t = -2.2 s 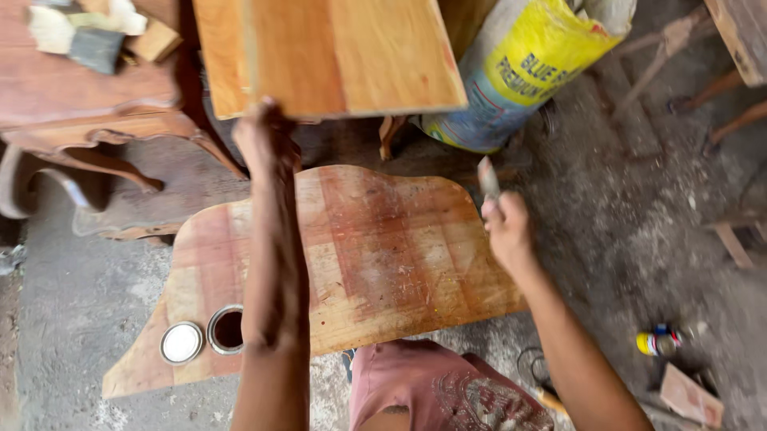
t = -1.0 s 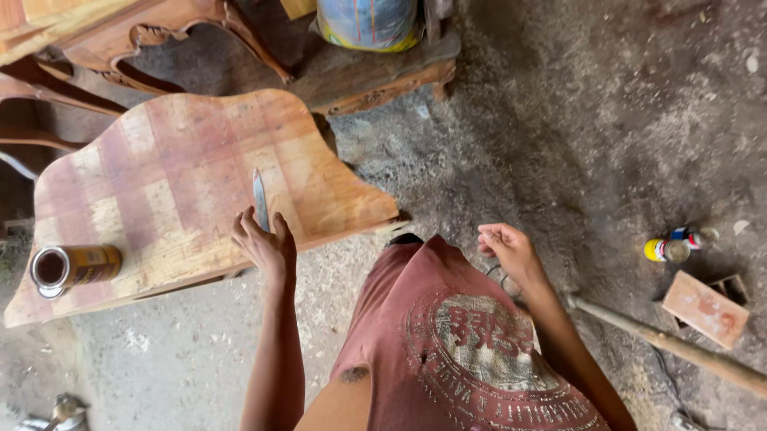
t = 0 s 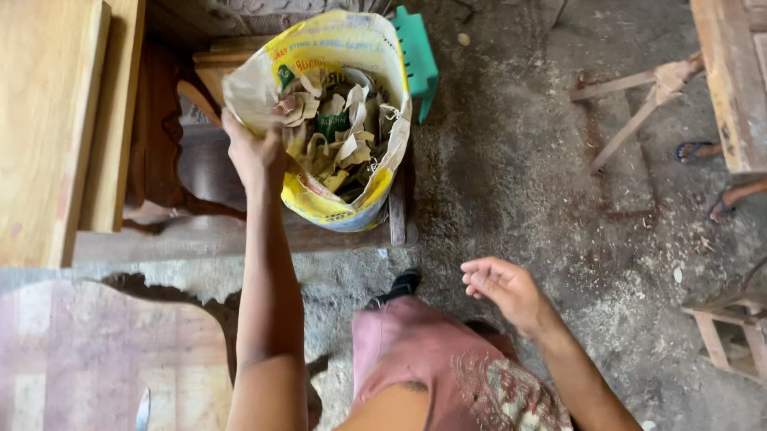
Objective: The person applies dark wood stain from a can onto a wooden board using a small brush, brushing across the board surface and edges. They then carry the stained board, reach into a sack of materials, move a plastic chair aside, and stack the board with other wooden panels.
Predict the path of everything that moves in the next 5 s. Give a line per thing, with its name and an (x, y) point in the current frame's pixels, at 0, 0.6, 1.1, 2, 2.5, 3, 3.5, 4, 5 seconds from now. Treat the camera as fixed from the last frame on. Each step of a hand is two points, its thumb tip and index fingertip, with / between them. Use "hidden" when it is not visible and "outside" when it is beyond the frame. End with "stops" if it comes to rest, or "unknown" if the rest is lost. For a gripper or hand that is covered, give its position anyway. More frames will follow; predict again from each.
yellow sack of scraps: (330, 120) (355, 158) (442, 128) outside outside (330, 18) (321, 3) (326, 4) outside
left hand: (273, 130)/(246, 118) (295, 161)/(309, 158) outside outside outside (352, 21)/(353, 22) outside/(332, 11) (353, 10)/(337, 26) outside
right hand: (477, 278)/(464, 270) (472, 160)/(454, 170) (546, 114)/(513, 115) outside outside outside outside outside outside

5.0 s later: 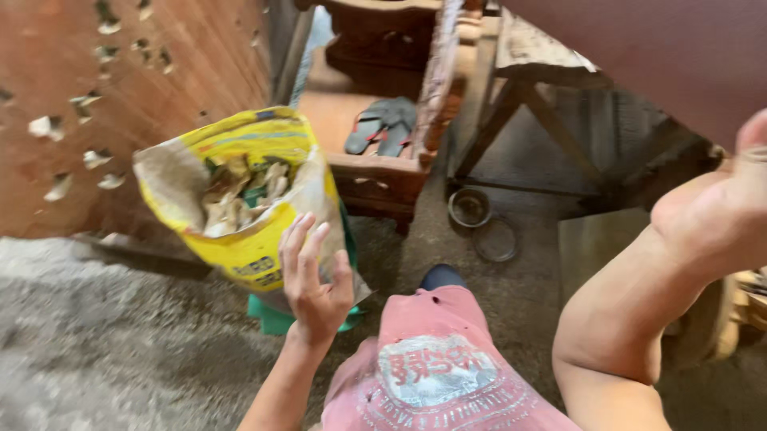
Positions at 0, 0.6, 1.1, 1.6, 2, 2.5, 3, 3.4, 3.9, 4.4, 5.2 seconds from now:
yellow sack of scraps: (246, 206) (246, 206) (253, 209) (277, 223) (217, 135) outside (408, 85) (411, 103) stops
green plastic chair: (278, 316) (278, 316) (278, 316) (278, 316) (278, 316) (278, 316) (278, 316) (278, 316) (278, 316) (296, 268) (340, 313)
maroon sandpaper roll: (659, 60) outside hidden hidden hidden hidden hidden hidden hidden hidden hidden
left hand: (339, 250)/(324, 224) (508, 154)/(513, 116) (259, 214)/(204, 219) (201, 251)/(204, 254) (50, 149)/(64, 144) outside (387, 12)/outside (271, 93)/(240, 74) (346, 318)/(324, 313) (374, 349)/(354, 319) (336, 378)/(330, 351)
right hand: (765, 117)/(756, 116) outside (571, 50)/(587, 18) (299, 178)/(310, 167) (270, 52)/(276, 72) outside (382, 88)/(376, 105) (389, 121)/(386, 127) (367, 208)/(373, 213) (280, 216)/(287, 195) (405, 328)/(393, 314)

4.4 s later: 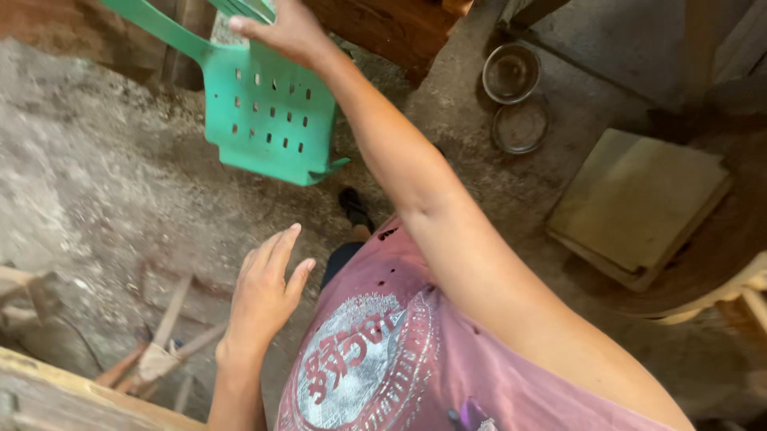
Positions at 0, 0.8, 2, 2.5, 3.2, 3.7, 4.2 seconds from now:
green plastic chair: (266, 96) (309, 177) (538, 180) (589, 99) stops
left hand: (310, 262)/(294, 224) (272, 264)/(269, 236) (324, 275)/(318, 244) (85, 249)/(94, 257) outside outside outside
right hand: (218, 29)/outside (369, 224)/(359, 207) (579, 247)/(614, 246) (81, 253)/(47, 238) outside outside outside

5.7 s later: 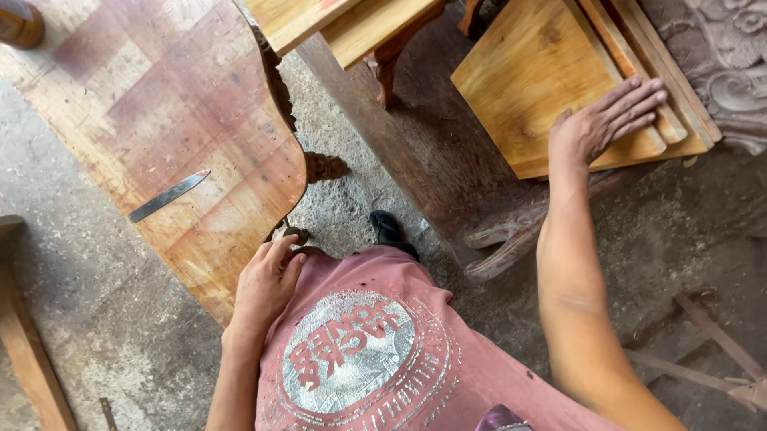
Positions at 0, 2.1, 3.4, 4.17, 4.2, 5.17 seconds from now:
metal knife blade: (169, 196) (59, 216) (99, 284) (204, 235) (204, 232) hidden
golden wooden board with a knot: (551, 90) (389, 263) (186, 186) (192, 176) (194, 177) hidden
left hand: (301, 256)/(295, 235) (82, 229)/(92, 233) (127, 296)/(144, 289) (125, 193)/(136, 176) (130, 192)/(140, 176) outside
right hand: (572, 110)/(647, 82) (453, 386)/(475, 363) (164, 278)/(172, 268) (258, 257)/(267, 244) (257, 255)/(267, 243) unknown

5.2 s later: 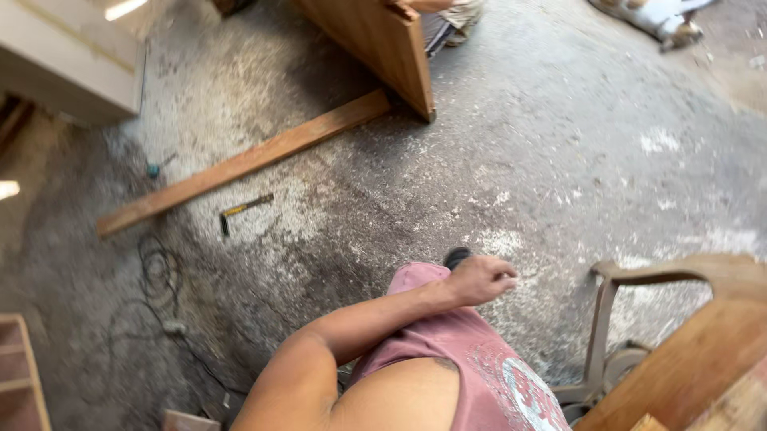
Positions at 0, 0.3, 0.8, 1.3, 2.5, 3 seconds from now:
left hand: (517, 285)/(517, 277) (440, 225)/(441, 221) (453, 150)/(453, 148) outside outside outside

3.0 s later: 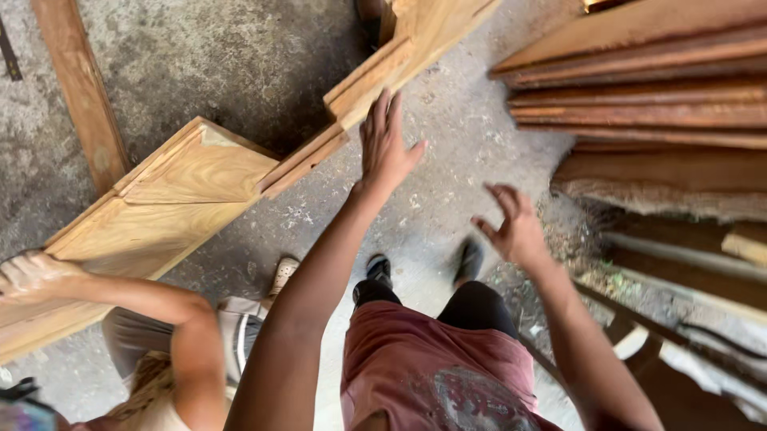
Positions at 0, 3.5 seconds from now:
right hand: (474, 222)/(487, 186) outside

